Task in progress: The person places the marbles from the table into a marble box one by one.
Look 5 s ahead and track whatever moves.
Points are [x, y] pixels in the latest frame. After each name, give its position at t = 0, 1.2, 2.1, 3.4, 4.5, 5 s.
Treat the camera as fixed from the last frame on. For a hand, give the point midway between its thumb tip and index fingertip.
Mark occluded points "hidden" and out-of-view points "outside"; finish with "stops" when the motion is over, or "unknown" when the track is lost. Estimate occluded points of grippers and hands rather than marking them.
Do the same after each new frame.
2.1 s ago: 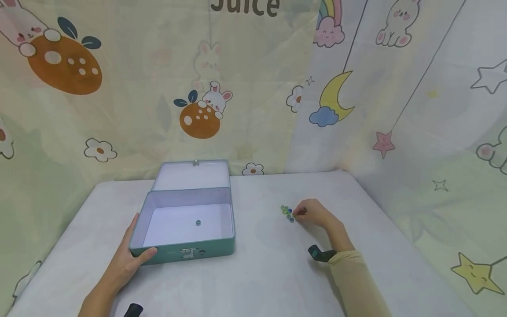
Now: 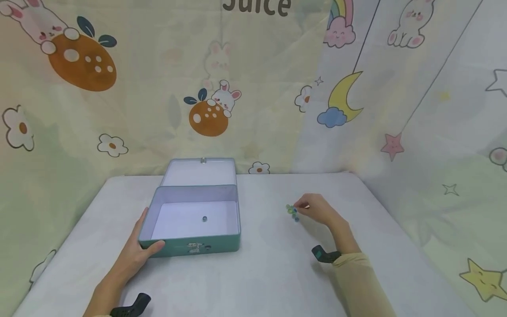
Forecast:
yellow-green glass marble: [295, 207] [231, 192] [205, 206] [208, 215] [213, 223] [213, 223]
right hand: [298, 210] [234, 196] [209, 209] [210, 218] [206, 205] [250, 196]

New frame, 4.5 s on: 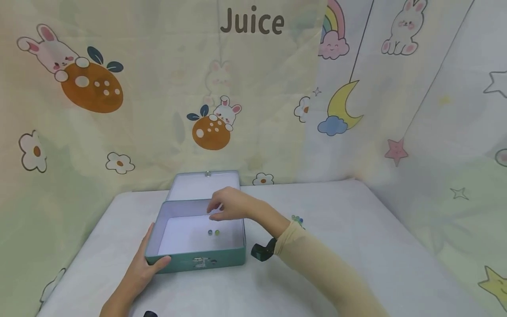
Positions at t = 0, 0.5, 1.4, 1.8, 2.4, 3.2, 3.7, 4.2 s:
right hand: [210, 219] [254, 207] [295, 206] [301, 215] [304, 220] stops

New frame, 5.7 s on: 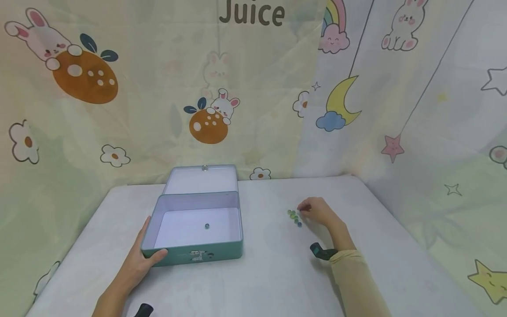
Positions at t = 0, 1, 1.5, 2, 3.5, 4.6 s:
dark blue glass marble: [299, 209] [285, 202] [263, 202] [241, 200] [205, 216] [205, 221]
right hand: [302, 213] [287, 205] [267, 206] [245, 204] [209, 219] [209, 223]

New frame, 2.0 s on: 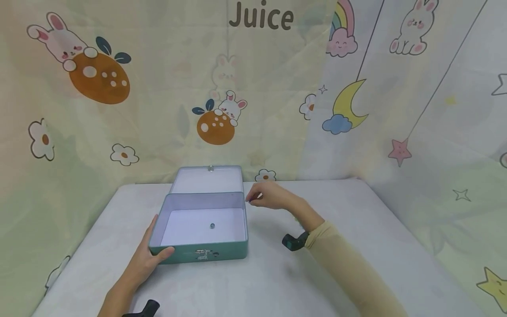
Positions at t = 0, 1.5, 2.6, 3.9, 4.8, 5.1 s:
dark blue glass marble: [247, 201] [210, 216] [211, 219] [214, 221] [214, 221] [211, 229]
right hand: [250, 205] [215, 219] [214, 223] [219, 226] [211, 222] [214, 213]

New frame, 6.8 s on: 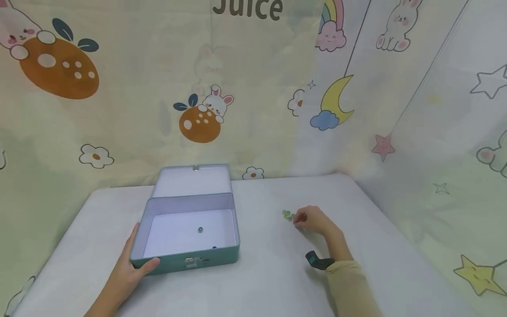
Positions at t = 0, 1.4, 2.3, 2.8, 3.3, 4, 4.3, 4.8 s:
teal glass marble: [295, 224] [290, 218] [239, 210] [205, 221] [196, 224] [199, 227] [201, 226] [203, 225]
right hand: [299, 225] [296, 221] [238, 210] [204, 220] [197, 224] [199, 226] stops

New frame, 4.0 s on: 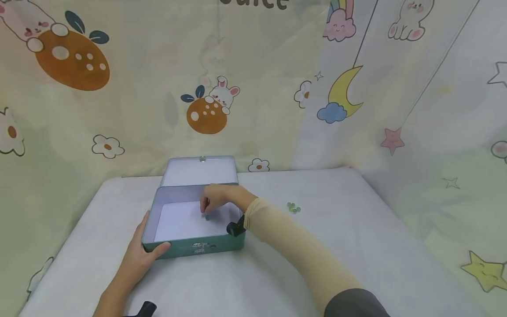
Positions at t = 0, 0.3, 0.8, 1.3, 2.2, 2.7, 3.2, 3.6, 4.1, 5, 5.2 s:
teal glass marble: [203, 214] [205, 212] [206, 211] [210, 222] [210, 222] [210, 222] hidden hidden hidden hidden hidden
green glass marble: [298, 210] [298, 210] [298, 210] [298, 210] [298, 210] [298, 210] [298, 209] [298, 209] [298, 209] [297, 201] [293, 200]
right hand: [205, 215] [207, 215] [206, 216] [205, 211] [287, 194] [301, 208] [301, 210] [301, 211] [302, 212] [299, 204] [295, 203]

